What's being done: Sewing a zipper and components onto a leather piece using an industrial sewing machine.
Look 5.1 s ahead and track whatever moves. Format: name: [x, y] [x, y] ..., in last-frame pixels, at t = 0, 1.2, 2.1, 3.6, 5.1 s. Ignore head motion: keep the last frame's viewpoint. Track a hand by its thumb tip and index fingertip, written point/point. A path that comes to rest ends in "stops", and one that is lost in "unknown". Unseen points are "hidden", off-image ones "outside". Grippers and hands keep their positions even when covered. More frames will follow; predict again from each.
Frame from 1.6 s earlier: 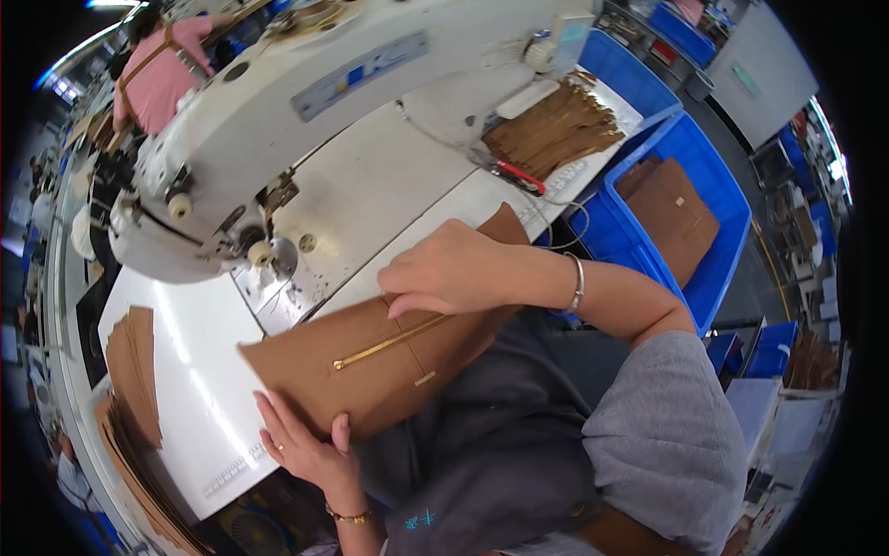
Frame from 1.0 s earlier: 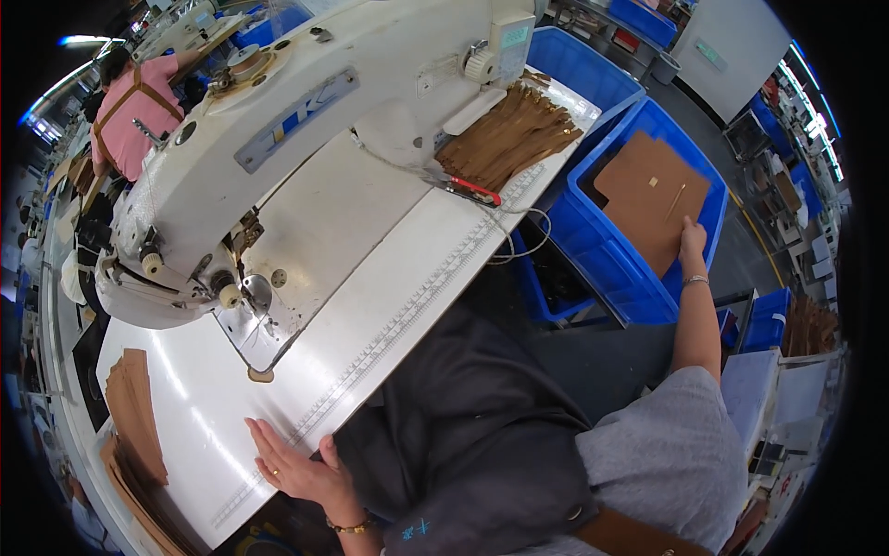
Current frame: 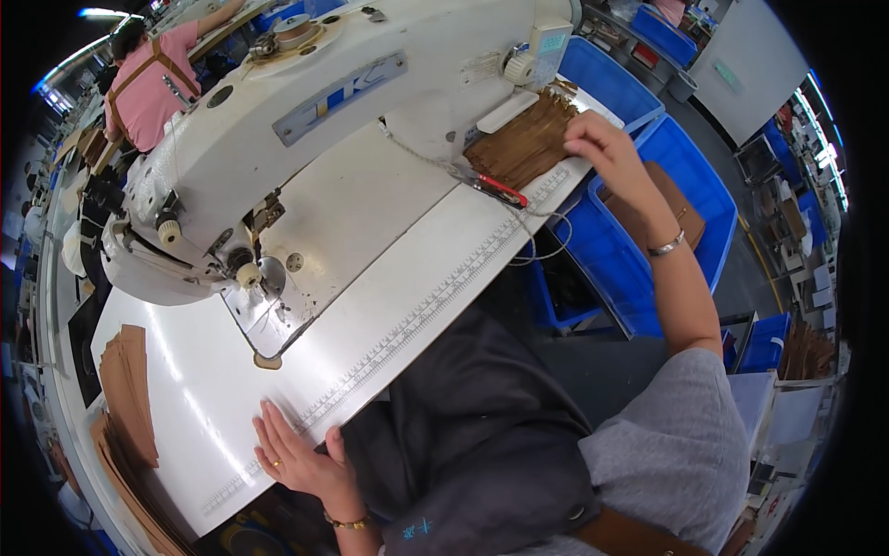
brown zipper with gold teeth: hidden [338, 366] [333, 352] [335, 363] [370, 332]
small brown fabric lining piece: hidden hidden hidden [279, 381] [343, 345]
left hand: [336, 423]/[265, 406] [298, 344]/[321, 335] [263, 310]/[257, 279] [280, 416]/[269, 391] [311, 344]/[277, 302]
right hand: [566, 143]/[567, 138] [331, 361]/[316, 357] [330, 327]/[307, 321] [336, 331]/[310, 328] [320, 300]/[288, 291]

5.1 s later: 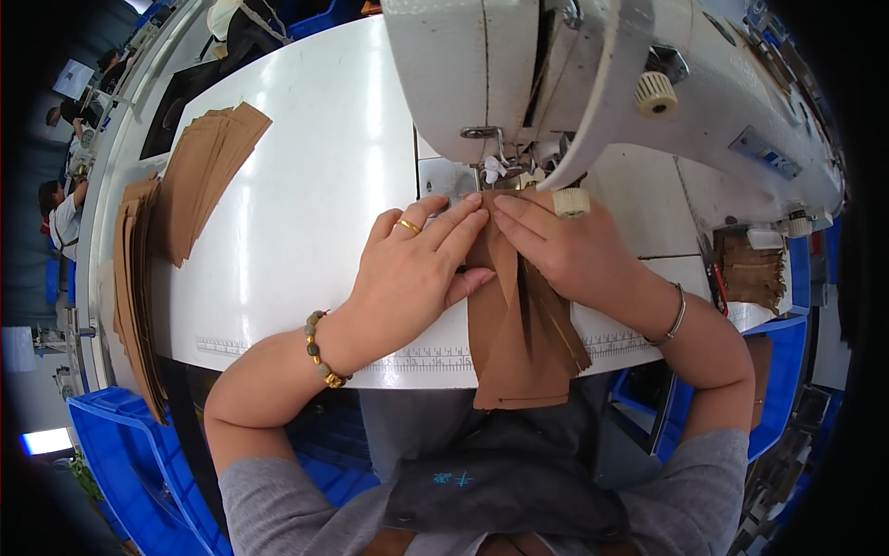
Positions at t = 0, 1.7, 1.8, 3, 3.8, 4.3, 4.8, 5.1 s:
brown zipper with gold teeth: [553, 317] [547, 418] [551, 419] [508, 280] [506, 286] [508, 287] [512, 282] [513, 279]
small brown fabric lining piece: [514, 306] [525, 281] [526, 280] [534, 293] [534, 299] [536, 301] [538, 295] [535, 292]
left hand: [474, 274]/[479, 210] [487, 280]/[484, 201] [486, 284]/[484, 203] [477, 301]/[477, 211] [474, 307]/[475, 216] [482, 303]/[475, 214] stops
right hand: [524, 245]/[502, 211] [532, 396]/[507, 370] [537, 396]/[510, 373] [510, 252]/[497, 219] [513, 274]/[498, 229] [516, 274]/[498, 225] [522, 264]/[507, 220] [524, 263]/[510, 223]

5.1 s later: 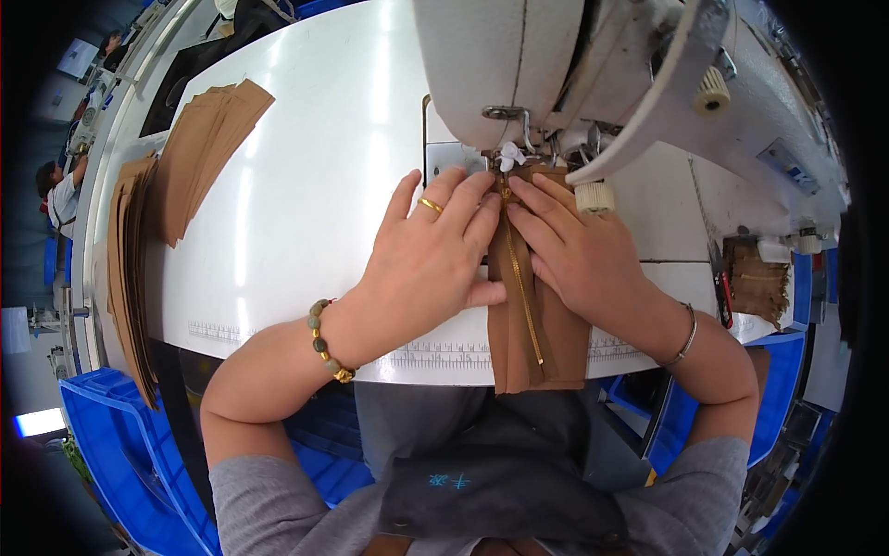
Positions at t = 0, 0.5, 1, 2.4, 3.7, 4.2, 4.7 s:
brown zipper with gold teeth: [520, 274] [514, 266] [509, 263] [502, 277] [512, 275] [510, 274] [500, 188]
small brown fabric lining piece: [542, 289] [552, 266] [551, 269] [536, 283] [538, 279] [537, 279] [553, 337]
large brown leather panel with slot: hidden hidden hidden hidden [124, 249] [100, 288] [423, 386]
left hand: [486, 290]/[499, 195] [481, 316]/[513, 273] [483, 339]/[511, 296] [482, 385]/[501, 366] [127, 293]/[122, 285] [86, 281]/[79, 255] [492, 419]/[510, 331]
right hand: [531, 257]/[520, 215] [514, 386]/[502, 365] [517, 384]/[512, 376] [501, 323]/[494, 220] [510, 320]/[501, 213] [507, 319]/[501, 212] [508, 292]/[501, 212]

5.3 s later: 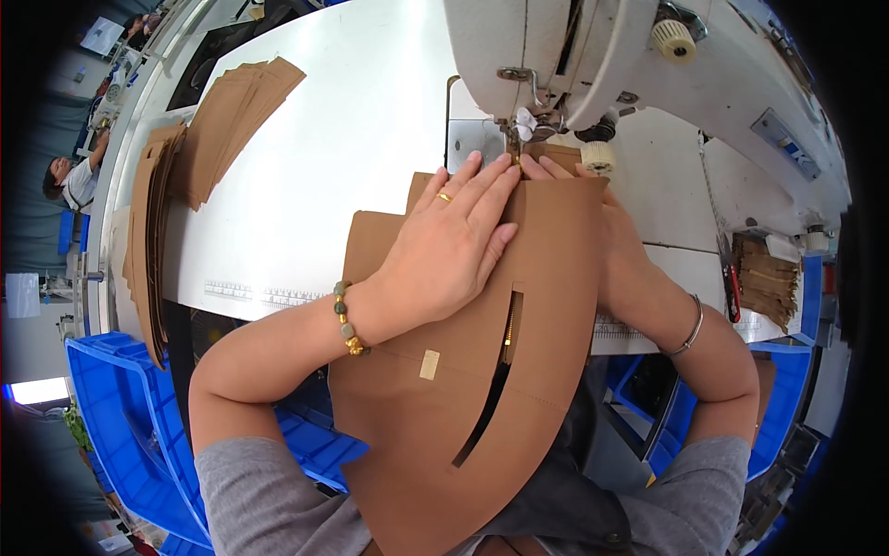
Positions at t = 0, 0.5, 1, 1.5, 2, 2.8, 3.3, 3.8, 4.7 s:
brown zipper with gold teeth: [510, 322] [513, 313] [512, 312] [514, 264] [520, 243] [521, 245] [520, 245] [519, 245] [520, 252]
small brown fabric lining piece: [558, 156] [571, 213] [581, 277] [585, 342] [593, 331] [607, 312] [606, 310] [606, 310] [596, 266]
large brown leather panel with slot: [472, 341] [476, 319] [475, 317] [469, 299] [471, 262] stops
left hand: [504, 235]/[512, 168] [502, 179]/[496, 168] [492, 220]/[509, 170] [489, 194]/[502, 147] [484, 156]/[480, 126] [488, 211]/[509, 168] [486, 214]/[511, 172] [484, 210]/[510, 170] [500, 222]/[510, 172]
right hand: [533, 250]/[516, 184] [526, 259]/[520, 204] [518, 266]/[520, 204] [517, 270]/[521, 210] [519, 270]/[519, 209] [520, 271]/[520, 205] [522, 270]/[518, 203] [522, 271]/[522, 205] [589, 208]/[600, 192]

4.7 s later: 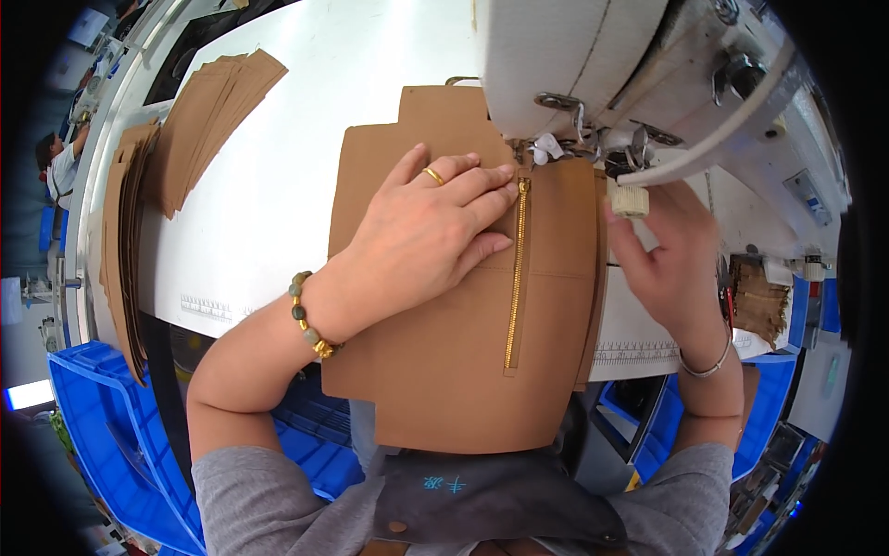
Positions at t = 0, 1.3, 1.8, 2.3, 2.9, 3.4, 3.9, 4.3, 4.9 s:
brown zipper with gold teeth: [518, 274] [520, 272] [521, 265] [518, 268] [518, 271] [518, 270] [519, 260] [518, 253] [520, 242]
small brown fabric lining piece: [597, 292] [596, 329] [597, 325] [600, 292] [595, 332] [595, 330] [596, 323] [592, 321] [594, 310]
large brown leather panel with slot: [465, 278] [469, 275] [469, 270] [466, 272] [465, 273] [466, 273] [466, 262] [465, 256] [466, 249]
left hand: [498, 241]/[511, 187] [501, 238]/[512, 181] [499, 234]/[510, 178] [498, 239]/[509, 183] [497, 242]/[508, 184] [498, 241]/[509, 184] [500, 228]/[507, 176] [498, 223]/[502, 172] [497, 214]/[497, 164]
right hand: [594, 231]/[606, 214] [532, 260]/[536, 188] [552, 225]/[560, 177] [644, 137]/[626, 131] [526, 255]/[532, 201] [531, 249]/[534, 191] [531, 238]/[532, 177] [532, 233]/[530, 172] [534, 220]/[528, 163]

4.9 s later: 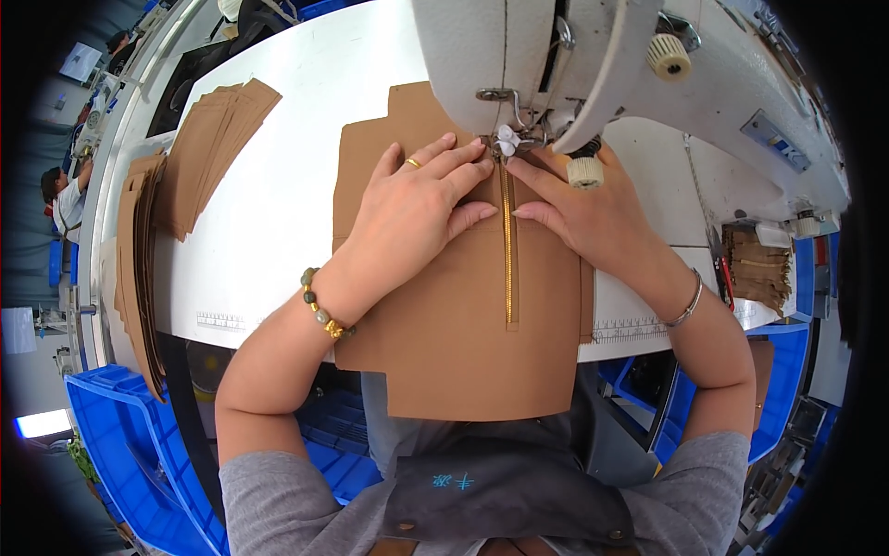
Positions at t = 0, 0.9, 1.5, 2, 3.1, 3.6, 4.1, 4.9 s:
brown zipper with gold teeth: [508, 235] [509, 228] [509, 229] [508, 226] [507, 231] [508, 238] [510, 200] [506, 175]
small brown fabric lining piece: [586, 292] [586, 234] [586, 235] [587, 243] [587, 246] [585, 201] hidden hidden
large brown leather panel with slot: [458, 246] [462, 236] [461, 234] [462, 234] [461, 237] [459, 241] [464, 210] [465, 191]
left hand: [484, 211]/[480, 164] [476, 357]/[492, 314] [475, 330]/[484, 311] [473, 374]/[502, 332] [478, 362]/[501, 320] [493, 339]/[499, 242] [495, 284]/[497, 188] [497, 271]/[491, 194]
right hand: [521, 213]/[507, 159] [593, 334]/[603, 318] [529, 355]/[519, 334] [530, 378]/[520, 355] [520, 362]/[520, 338] [528, 331]/[532, 257] [523, 289]/[522, 212] [523, 279]/[521, 221]

